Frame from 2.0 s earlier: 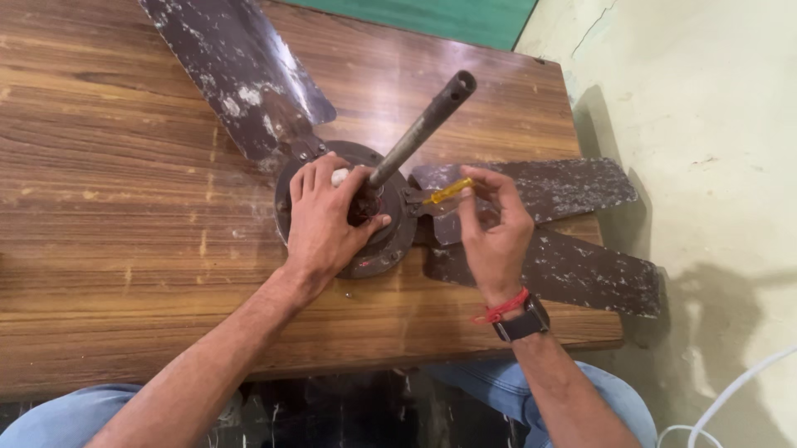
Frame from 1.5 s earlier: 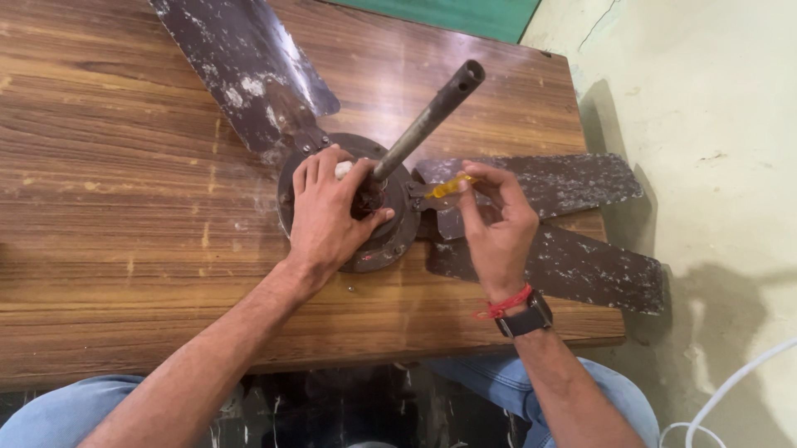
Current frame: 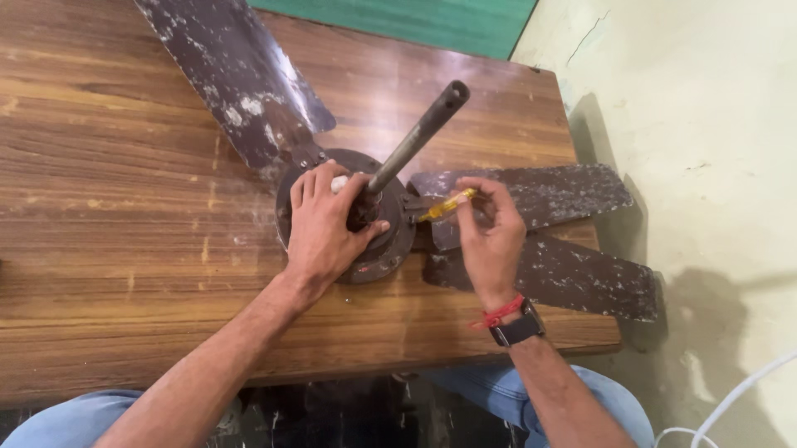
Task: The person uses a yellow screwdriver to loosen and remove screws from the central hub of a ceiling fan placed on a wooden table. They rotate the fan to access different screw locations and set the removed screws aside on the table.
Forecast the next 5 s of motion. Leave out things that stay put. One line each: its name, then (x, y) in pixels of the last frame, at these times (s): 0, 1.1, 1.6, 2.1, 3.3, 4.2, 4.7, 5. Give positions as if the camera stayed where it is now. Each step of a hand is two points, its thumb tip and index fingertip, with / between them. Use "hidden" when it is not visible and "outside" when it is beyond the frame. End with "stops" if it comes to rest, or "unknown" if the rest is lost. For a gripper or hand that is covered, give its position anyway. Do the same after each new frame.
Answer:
yellow screwdriver: (445, 207) (492, 237) (489, 246) (470, 245) (380, 302) (467, 242) (449, 205) (440, 203)
small metal screw: (412, 219) hidden hidden hidden (359, 299) (353, 301) stops
left hand: (386, 229)/(369, 182) (381, 218)/(357, 181) (380, 214)/(358, 175) (379, 211)/(356, 178) (379, 211)/(355, 174) (381, 227)/(366, 182) (377, 240)/(369, 193) (379, 238)/(371, 192)
right hand: (460, 198)/(460, 183) (500, 197)/(484, 191) (470, 250)/(478, 238) (452, 241)/(459, 232) (359, 305)/(364, 293) (476, 211)/(454, 184) (459, 201)/(464, 180) (449, 208)/(453, 175)

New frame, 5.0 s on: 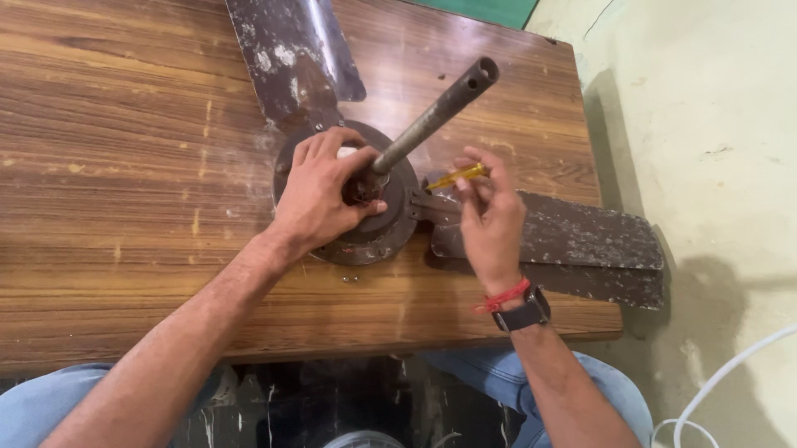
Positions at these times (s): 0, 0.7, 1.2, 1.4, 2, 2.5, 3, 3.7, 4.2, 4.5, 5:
yellow screwdriver: (450, 179) (444, 181) (442, 182) (442, 183) (441, 184) (437, 182) (436, 171) stops
left hand: (383, 215)/(376, 166) (383, 216)/(376, 167) (383, 217)/(376, 166) (383, 216)/(376, 165) (383, 216)/(376, 167) (381, 214)/(376, 162) (381, 205)/(373, 160) (372, 189)/(363, 131) (384, 169)/(356, 140) stops
right hand: (459, 186)/(465, 150) (453, 187)/(457, 151) (453, 183)/(459, 150) (454, 183)/(461, 150) (450, 184)/(456, 151) (448, 179)/(445, 153) (442, 161)/(451, 136) (442, 152)/(447, 138) (449, 152)/(447, 140) stops

